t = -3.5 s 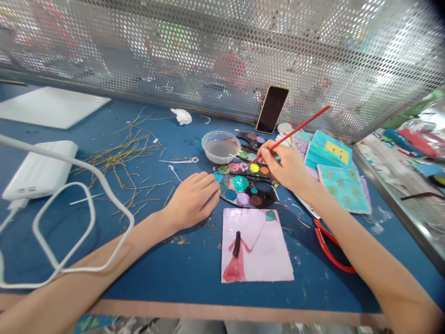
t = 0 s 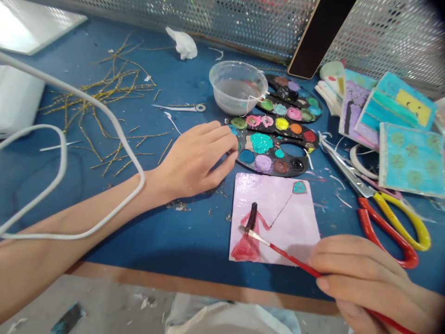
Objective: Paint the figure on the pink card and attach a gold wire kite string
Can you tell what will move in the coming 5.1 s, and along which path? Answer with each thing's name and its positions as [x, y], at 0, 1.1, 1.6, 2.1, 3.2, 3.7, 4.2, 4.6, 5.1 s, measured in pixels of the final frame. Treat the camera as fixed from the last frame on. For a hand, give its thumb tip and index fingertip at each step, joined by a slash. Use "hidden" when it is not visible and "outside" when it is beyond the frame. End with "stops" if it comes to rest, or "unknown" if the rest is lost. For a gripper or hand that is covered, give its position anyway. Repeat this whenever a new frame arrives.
red-handled paintbrush: [323, 277] [324, 276] hidden hidden outside outside [410, 207] [433, 171] [431, 161]
left hand: [236, 154]/[233, 159] [237, 154]/[233, 158] [237, 154]/[233, 159] [231, 144]/[209, 160] [250, 109]/[229, 144] [234, 112]/[220, 143] [243, 114]/[227, 143] [238, 110]/[222, 142] [215, 119]/[213, 139]

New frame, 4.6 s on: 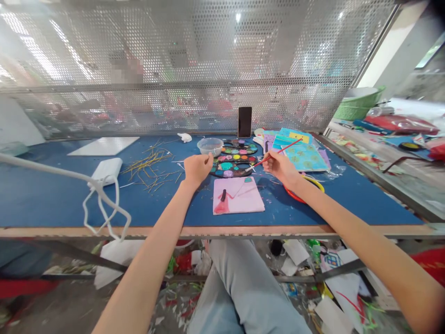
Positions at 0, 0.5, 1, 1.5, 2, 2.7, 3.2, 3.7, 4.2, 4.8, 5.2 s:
red-handled paintbrush: [274, 154] [279, 152] [281, 151] stops
left hand: [210, 154]/[206, 168] [202, 160]/[202, 168] stops
right hand: [266, 147]/[267, 158] [276, 142]/[276, 151] [279, 141]/[279, 151] [280, 140]/[282, 150] [284, 144]/[284, 148] [284, 145]/[284, 149] [283, 141]/[284, 149] stops

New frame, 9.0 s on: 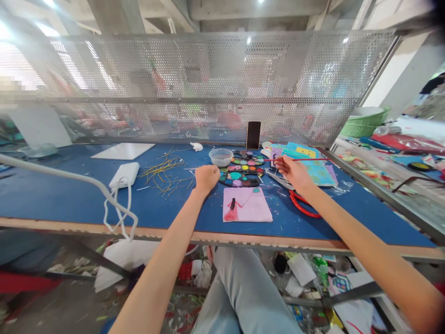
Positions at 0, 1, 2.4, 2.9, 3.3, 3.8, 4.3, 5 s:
red-handled paintbrush: [287, 161] [222, 143] [240, 150] [246, 159] [299, 141] [313, 144] [316, 147] [311, 150]
left hand: [215, 170]/[215, 178] [212, 168]/[215, 160] [209, 163]/[213, 153] [211, 143]/[214, 139] [237, 132]/[235, 134] [253, 143]/[249, 139] stops
right hand: [281, 151]/[281, 157] [218, 147]/[220, 149] [232, 150]/[229, 151] [237, 157]/[232, 157] [303, 143]/[301, 140] [325, 150]/[326, 147] [323, 152]/[323, 148] [320, 154]/[318, 150]

